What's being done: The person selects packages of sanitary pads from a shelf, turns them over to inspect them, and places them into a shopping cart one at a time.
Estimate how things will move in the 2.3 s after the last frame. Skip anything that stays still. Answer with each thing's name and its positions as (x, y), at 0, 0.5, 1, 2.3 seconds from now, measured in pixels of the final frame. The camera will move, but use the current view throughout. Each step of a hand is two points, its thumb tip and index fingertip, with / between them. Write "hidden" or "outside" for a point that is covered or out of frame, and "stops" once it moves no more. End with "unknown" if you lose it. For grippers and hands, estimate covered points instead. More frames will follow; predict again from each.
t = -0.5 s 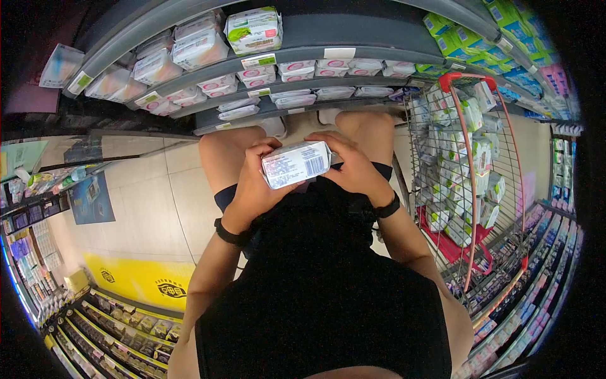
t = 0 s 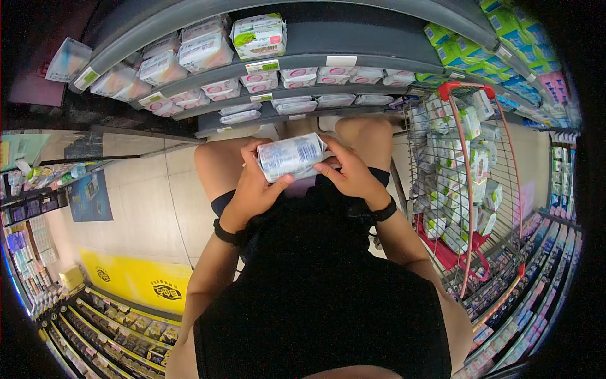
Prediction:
white sanitary pad package: (292, 157) (302, 161) (295, 157) (320, 173)
left hand: (291, 175)/(265, 141) (267, 161)/(278, 150) (269, 165)/(274, 144) (299, 200)/(284, 180)
right hand: (317, 165)/(314, 136) (327, 158)/(322, 129) (319, 168)/(316, 146) (324, 201)/(315, 145)

